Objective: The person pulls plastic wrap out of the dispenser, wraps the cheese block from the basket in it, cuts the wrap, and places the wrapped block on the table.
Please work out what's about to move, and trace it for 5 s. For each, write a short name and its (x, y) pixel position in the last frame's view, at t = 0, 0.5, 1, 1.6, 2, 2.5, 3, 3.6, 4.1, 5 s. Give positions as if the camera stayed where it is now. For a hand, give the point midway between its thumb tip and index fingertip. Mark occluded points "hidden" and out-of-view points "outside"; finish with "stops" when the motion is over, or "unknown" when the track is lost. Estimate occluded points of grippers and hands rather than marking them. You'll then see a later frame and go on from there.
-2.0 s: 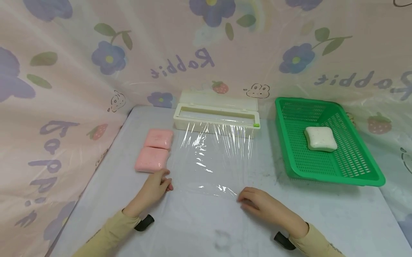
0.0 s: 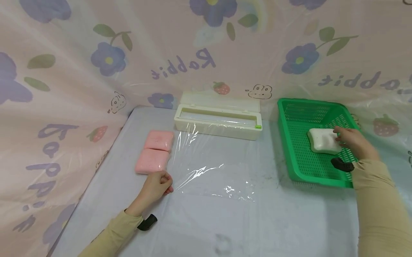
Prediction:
white cheese block: (324, 141) (322, 138) (319, 136) (325, 116) (292, 125) (249, 136) (222, 159) (215, 165) stops
right hand: (340, 128) (342, 128) (333, 134) (341, 107) unknown

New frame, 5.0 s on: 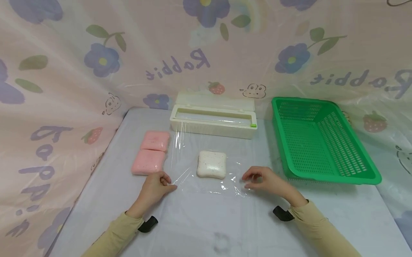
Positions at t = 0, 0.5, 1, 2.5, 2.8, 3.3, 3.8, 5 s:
white cheese block: (212, 164) (212, 164) (212, 164) (212, 164) (212, 164) (212, 163) (212, 162) (214, 141)
clear plastic wrap sheet: (210, 161) (211, 161) (211, 160) (211, 155) (211, 155) (212, 154) (211, 154) (215, 137)
left hand: (174, 187) (176, 187) (175, 182) (172, 166) (176, 166) (207, 179) (207, 178) (206, 134)
right hand: (246, 185) (248, 194) (248, 192) (245, 174) (244, 166) (222, 178) (221, 173) (229, 136)

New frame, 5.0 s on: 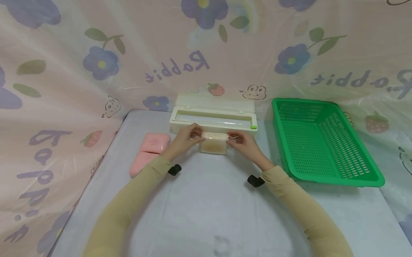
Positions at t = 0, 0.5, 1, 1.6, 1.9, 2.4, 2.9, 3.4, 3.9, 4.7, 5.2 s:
green cutter slider: (254, 127) (254, 127) (254, 127) (254, 127) (254, 127) (254, 127) (254, 127) (254, 127) (254, 126) (248, 125) (214, 123)
left hand: (205, 136) (205, 131) (183, 133) (185, 135) (186, 136) (188, 124) (243, 118) (255, 121) (257, 125) (246, 124) (215, 122)
right hand: (228, 138) (231, 133) (245, 140) (242, 137) (242, 136) (254, 138) (254, 128) stops

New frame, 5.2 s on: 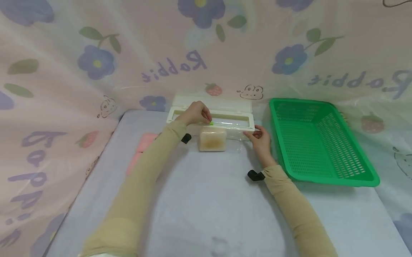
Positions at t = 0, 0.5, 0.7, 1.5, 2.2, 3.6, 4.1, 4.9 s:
white cheese block: (212, 140) (212, 140) (212, 140) (212, 140) (212, 144) (208, 167) stops
clear plastic wrap sheet: (212, 139) (212, 139) (212, 139) (212, 140) (212, 145) (210, 170) (208, 170) (209, 163)
green cutter slider: (211, 123) (185, 121) (171, 120) stops
left hand: (212, 122) (186, 120) (171, 119) (181, 137) (190, 141) (192, 160) (198, 160) (199, 162)
right hand: (252, 128) (252, 128) (251, 128) (242, 139) (232, 144) (232, 162) (223, 183) (210, 187)

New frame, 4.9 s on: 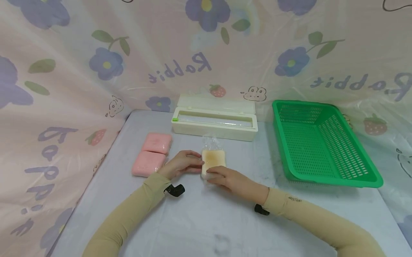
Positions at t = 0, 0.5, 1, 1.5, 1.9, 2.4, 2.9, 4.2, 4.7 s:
left hand: (203, 161) (204, 161) (204, 161) (204, 160) (204, 160) (203, 160) (201, 156) (203, 152) (209, 143)
right hand: (214, 185) (214, 167) (218, 163) (216, 186) (213, 188) (212, 182) (230, 157) (238, 146) (235, 169)

